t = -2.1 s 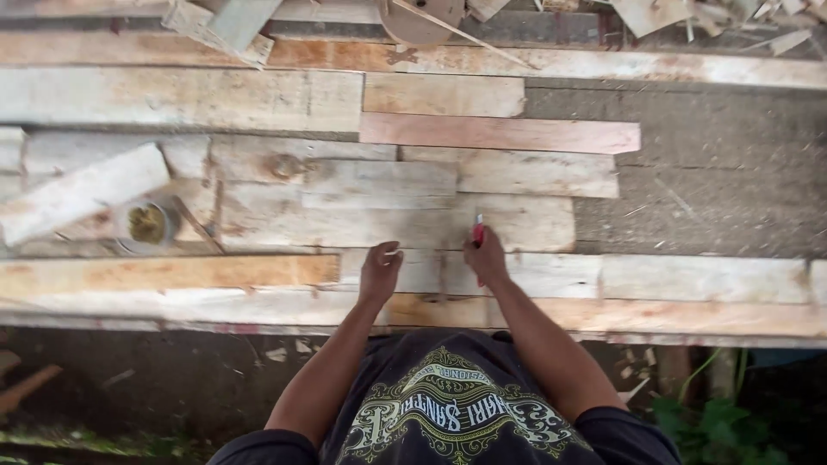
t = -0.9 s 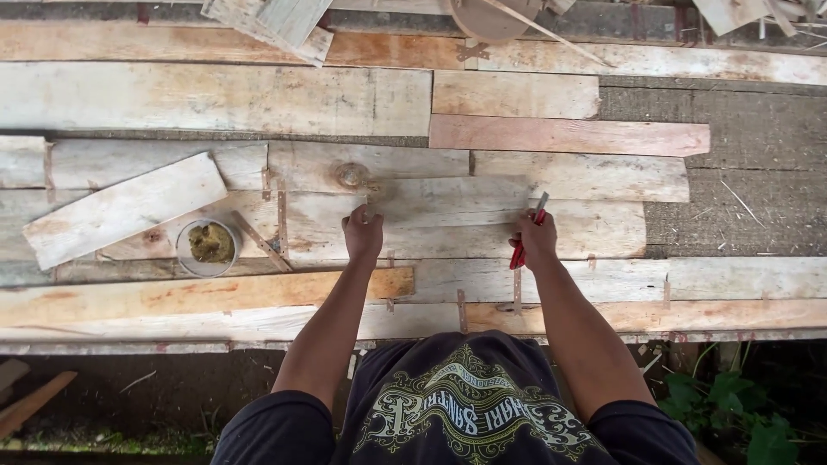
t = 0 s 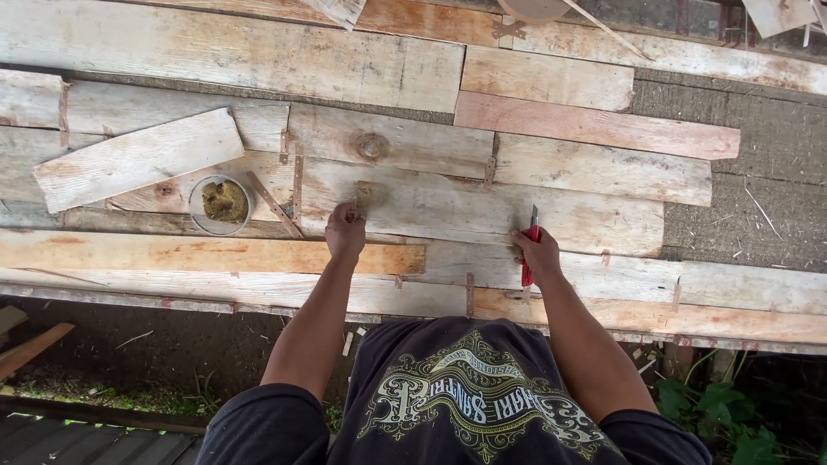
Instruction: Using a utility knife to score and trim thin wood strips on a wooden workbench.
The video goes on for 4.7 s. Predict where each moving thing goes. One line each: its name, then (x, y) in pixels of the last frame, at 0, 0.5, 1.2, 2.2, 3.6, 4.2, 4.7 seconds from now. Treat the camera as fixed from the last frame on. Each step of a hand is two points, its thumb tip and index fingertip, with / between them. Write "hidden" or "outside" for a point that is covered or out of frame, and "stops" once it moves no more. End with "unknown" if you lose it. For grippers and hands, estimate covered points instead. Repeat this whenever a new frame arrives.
red utility knife: (530, 244) (529, 251) (529, 252) (530, 254) (550, 238) (562, 237) (579, 236)
short pale wood veneer strip: (439, 213) (443, 219) (442, 217) (446, 218) (454, 233) (472, 230) (488, 209)
left hand: (365, 218)/(358, 211) (366, 222)/(359, 212) (364, 222)/(357, 215) (360, 224)/(357, 210) (364, 232)/(363, 245) (371, 232)/(380, 227) (400, 245)/(389, 215)
right hand: (509, 232)/(519, 236) (510, 241)/(519, 240) (510, 242)/(519, 243) (514, 242)/(520, 241) (529, 226)/(539, 218) (547, 219)/(555, 214) (567, 223)/(585, 209)

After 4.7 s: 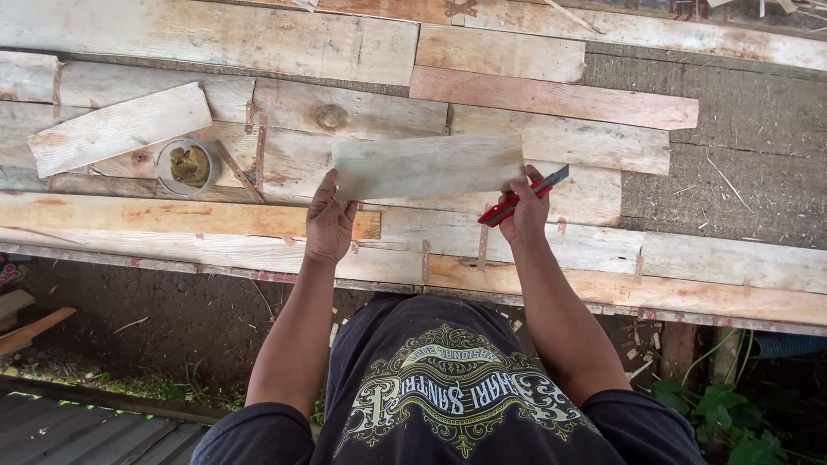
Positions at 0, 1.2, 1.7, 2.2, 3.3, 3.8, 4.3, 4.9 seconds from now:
red utility knife: (522, 196) (492, 232) (497, 235) (506, 228) (579, 228) (688, 215) (727, 216) (718, 207)
short pale wood veneer strip: (429, 167) (394, 197) (401, 191) (413, 186) (534, 173) (660, 183) (720, 170) (696, 162)
left hand: (345, 201)/(336, 172) (367, 205)/(362, 208) (338, 193)/(326, 190) (360, 179)/(352, 177) (545, 150)/(538, 122) (683, 164)/(683, 137) (745, 175)/(757, 150) (738, 172)/(739, 151)
right hand: (509, 182)/(528, 170) (469, 230)/(482, 210) (482, 215)/(489, 225) (488, 212)/(500, 210) (565, 208)/(566, 208) (676, 195)/(682, 204) (734, 193)/(730, 200) (722, 186)/(715, 192)

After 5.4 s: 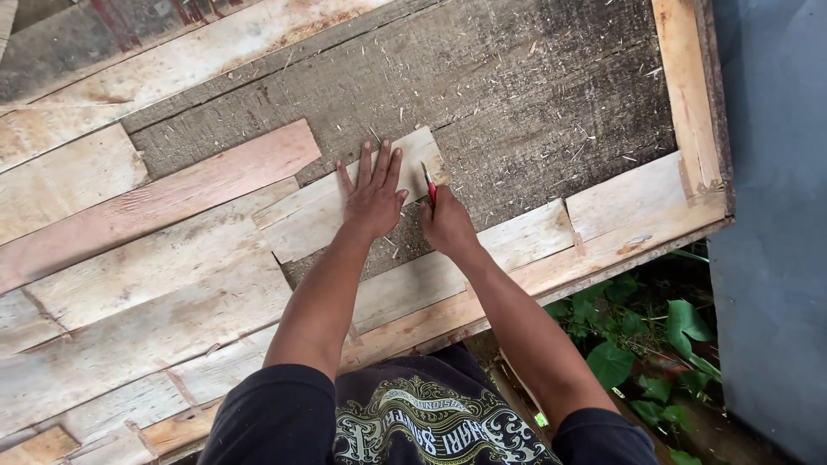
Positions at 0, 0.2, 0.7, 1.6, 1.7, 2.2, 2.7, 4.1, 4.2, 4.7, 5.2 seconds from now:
red utility knife: (430, 191) (419, 174) (418, 164) (441, 207) (449, 221) (444, 224) (429, 170) (424, 166) (424, 168) (436, 199) (448, 215)
left hand: (405, 190)/(398, 152) (406, 190)/(398, 152) (408, 190)/(401, 152) (408, 189)/(399, 150) (408, 190)/(401, 150) (419, 196)/(401, 150) stops
right hand: (423, 202)/(434, 203) (411, 186)/(424, 187) (416, 177)/(426, 177) (446, 225)/(451, 222) (451, 239)/(456, 237) (447, 238)/(452, 236) (426, 188)/(433, 178) (424, 194)/(431, 183) (423, 193)/(433, 183) (437, 226)/(448, 206) (443, 234)/(454, 227)

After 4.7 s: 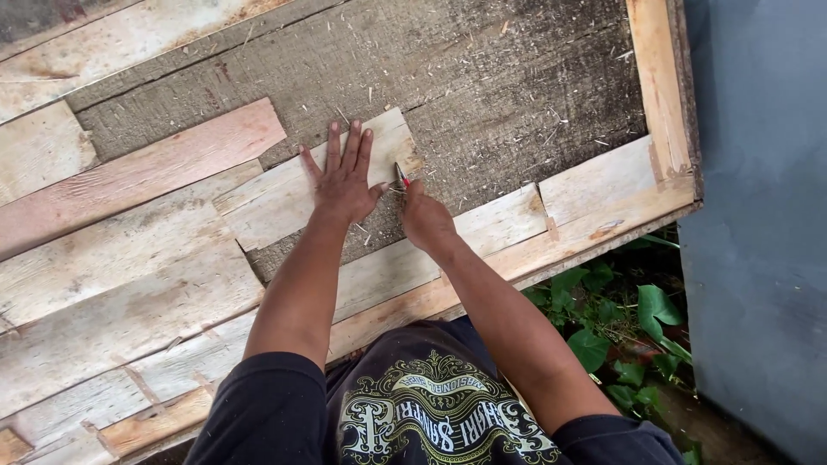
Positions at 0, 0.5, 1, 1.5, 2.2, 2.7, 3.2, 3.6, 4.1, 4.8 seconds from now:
red utility knife: (404, 183) (416, 200) (389, 142) (388, 142) (387, 141) (387, 141) (386, 136) (387, 142) (395, 155) (405, 179)
right hand: (406, 211)/(417, 191) (411, 219)/(423, 213) (388, 161)/(399, 160) (388, 159)/(398, 158) (389, 158)/(399, 155) (388, 159)/(398, 155) (390, 159)/(394, 153) (390, 164)/(397, 159) (398, 181)/(405, 170) (403, 207)/(415, 190)

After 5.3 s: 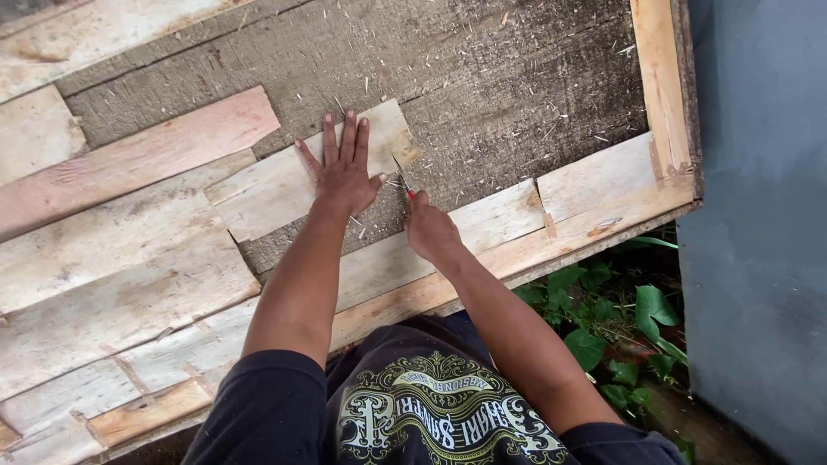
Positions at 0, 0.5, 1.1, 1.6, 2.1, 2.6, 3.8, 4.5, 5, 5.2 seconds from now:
red utility knife: (410, 196) (386, 136) (384, 132) (386, 134) (384, 130) (400, 168) (438, 160) (416, 171) (443, 131) (434, 45)
short pale wood veneer strip: (313, 172) (309, 173) (310, 174) (310, 174) (309, 173) (298, 177) stops
small wood veneer offcut: hidden hidden hidden hidden hidden (391, 125) (410, 159) (403, 169) (423, 117) (416, 20)
right hand: (410, 219)/(423, 198) (383, 153)/(394, 151) (383, 150)/(393, 149) (384, 153)/(393, 150) (384, 150)/(393, 145) (404, 194)/(413, 175) (413, 163)/(423, 157) (399, 189)/(417, 182) (416, 129)/(426, 126) (409, 37)/(417, 37)

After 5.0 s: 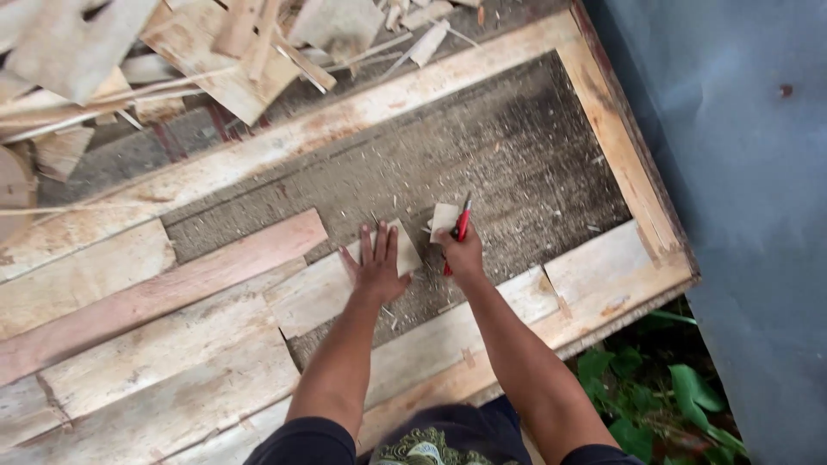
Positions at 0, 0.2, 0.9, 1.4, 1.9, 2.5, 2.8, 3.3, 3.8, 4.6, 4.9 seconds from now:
red utility knife: (460, 230) (449, 169) (442, 207) (427, 254) (439, 243) (440, 266) (399, 288) (417, 248) (448, 239) (447, 244) (469, 251)
short pale wood veneer strip: (342, 279) (343, 279) (341, 274) (349, 267) (353, 266) (379, 208) (364, 196) (326, 262) (361, 294) (367, 295) (378, 276)
small wood veneer offcut: (443, 221) (434, 154) hidden hidden hidden hidden hidden hidden hidden hidden hidden
left hand: (413, 274)/(393, 229) (411, 275)/(394, 227) (408, 275)/(391, 225) (311, 290)/(281, 279) (272, 317)/(262, 303) (323, 279)/(321, 278) (350, 284)/(345, 280) (368, 296)/(363, 293) (395, 299)/(412, 312) (394, 306)/(372, 266) (406, 274)/(399, 237)
right hand: (438, 230)/(446, 227) (429, 165)/(435, 165) (422, 206)/(430, 201) (414, 267)/(426, 259) (423, 253)/(431, 248) (415, 256)/(430, 244) (374, 291)/(386, 282) (411, 273)/(407, 252) (437, 252)/(437, 236) (433, 257)/(436, 253) (451, 248)/(454, 246)

